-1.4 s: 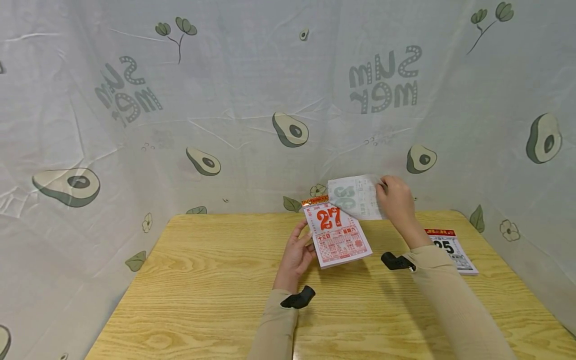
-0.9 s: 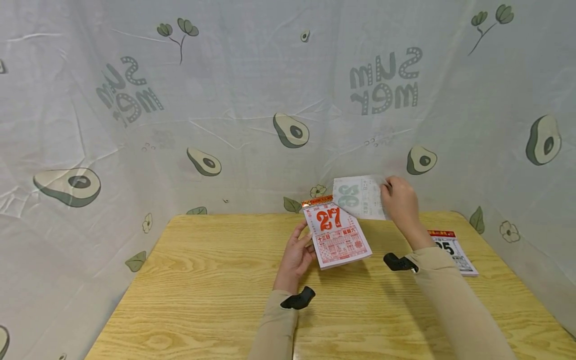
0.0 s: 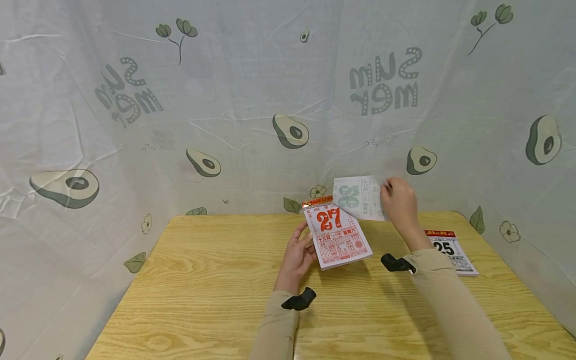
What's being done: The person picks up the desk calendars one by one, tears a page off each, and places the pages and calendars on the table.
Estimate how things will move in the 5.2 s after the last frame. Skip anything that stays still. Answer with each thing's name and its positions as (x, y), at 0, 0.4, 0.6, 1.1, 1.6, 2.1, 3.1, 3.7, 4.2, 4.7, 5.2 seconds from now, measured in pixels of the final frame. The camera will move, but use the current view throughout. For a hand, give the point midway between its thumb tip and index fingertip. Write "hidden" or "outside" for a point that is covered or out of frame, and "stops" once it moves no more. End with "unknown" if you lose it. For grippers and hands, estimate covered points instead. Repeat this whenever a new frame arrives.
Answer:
large tear-off calendar with red 27: (337, 233) (336, 233) (336, 233) (332, 233) (335, 235) (334, 237) (329, 237) (324, 238) (318, 239) (303, 237) (288, 234)
calendar page with green 26: (361, 197) (360, 198) (360, 197) (372, 194) (375, 194) (376, 194) (377, 194) (373, 193) (378, 191) (378, 188) (369, 201)
left hand: (316, 227) (316, 227) (316, 227) (314, 227) (316, 228) (314, 230) (309, 229) (305, 229) (298, 229) (284, 228) (269, 226)
right hand: (390, 186) (389, 188) (390, 187) (402, 182) (407, 182) (408, 182) (410, 181) (407, 182) (410, 182) (398, 187) (382, 197)

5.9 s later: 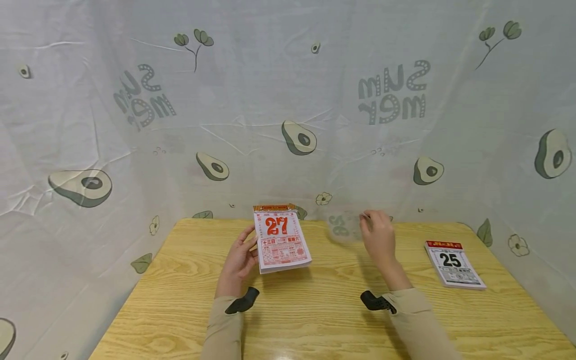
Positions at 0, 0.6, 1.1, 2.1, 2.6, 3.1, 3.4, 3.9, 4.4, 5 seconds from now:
large tear-off calendar with red 27: (281, 238) (272, 239) (264, 242) (250, 249) (248, 251) (245, 250) (244, 251) (238, 251) (230, 251) (225, 252)
calendar page with green 26: (349, 226) (331, 230) (318, 234) (299, 244) (298, 245) (298, 249) (296, 250) (293, 253) (283, 254) (276, 255)
left hand: (262, 229) (254, 231) (246, 235) (233, 241) (232, 244) (229, 242) (229, 241) (224, 242) (215, 241) (205, 238)
right hand: (366, 216) (350, 223) (336, 230) (312, 245) (306, 251) (296, 259) (292, 264) (283, 270) (275, 271) (266, 275)

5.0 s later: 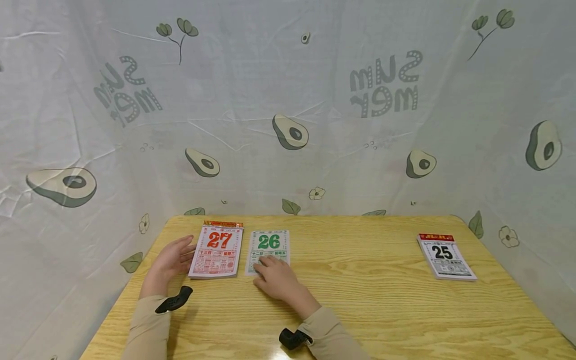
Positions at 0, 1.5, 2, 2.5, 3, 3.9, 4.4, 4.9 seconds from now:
left hand: (197, 236) (189, 234) (188, 233) (193, 227) (209, 222) (260, 237) (284, 246) (306, 246)
right hand: (259, 272) (253, 277) (253, 272) (263, 263) (281, 257) (324, 249) (345, 247) (367, 241)

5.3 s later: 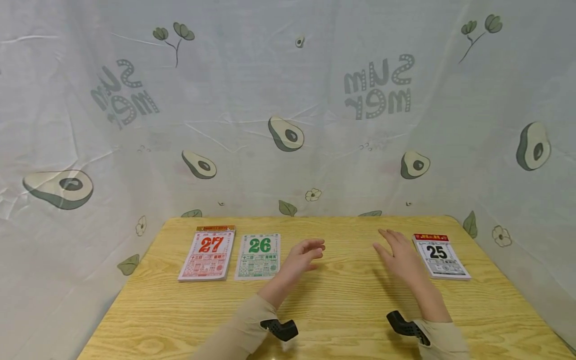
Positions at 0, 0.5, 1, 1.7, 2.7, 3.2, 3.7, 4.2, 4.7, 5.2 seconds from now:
left hand: (328, 245) (350, 243) (371, 241) (393, 248) (413, 253) (412, 251) (410, 251) (409, 249) (408, 247) (408, 243)
right hand: (382, 237) (410, 235) (447, 238) (469, 251) (468, 262) (466, 263) (464, 265) (466, 266) (464, 263) (461, 256)

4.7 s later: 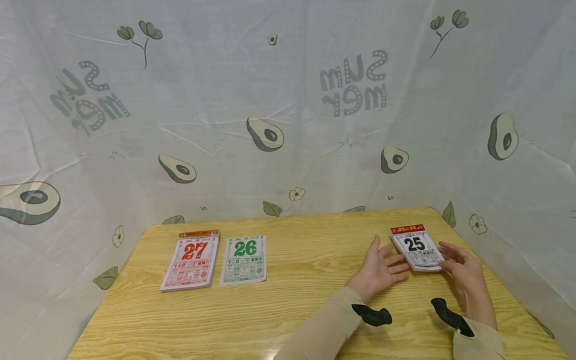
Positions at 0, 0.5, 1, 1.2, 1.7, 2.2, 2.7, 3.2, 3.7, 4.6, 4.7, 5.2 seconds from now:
small tear-off calendar with black 25: (418, 248) (415, 242) (410, 237) (407, 236) (401, 232) (393, 229) (381, 228) (366, 228) (353, 228) (337, 226) (335, 226) (328, 227)
left hand: (391, 240) (391, 236) (391, 232) (389, 232) (386, 231) (378, 229) (367, 229) (353, 231) (341, 230) (325, 225) (323, 224) (318, 222)
right hand: (444, 252) (441, 245) (435, 238) (433, 236) (428, 232) (422, 229) (408, 228) (394, 228) (381, 229) (363, 233) (361, 234) (353, 237)

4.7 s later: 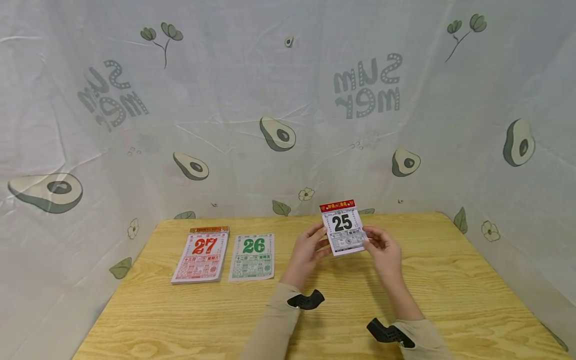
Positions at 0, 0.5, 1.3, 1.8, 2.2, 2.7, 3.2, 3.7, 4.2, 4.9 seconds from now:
small tear-off calendar with black 25: (344, 227) (337, 228) (329, 225) (329, 226) (332, 227) (334, 228) (334, 229) (334, 230) (337, 231) (339, 232)
left hand: (332, 225) (326, 222) (318, 220) (320, 220) (322, 221) (324, 222) (324, 222) (324, 223) (326, 225) (328, 226)
right hand: (370, 236) (361, 239) (351, 237) (340, 245) (332, 252) (332, 254) (333, 254) (334, 252) (337, 250) (340, 248)

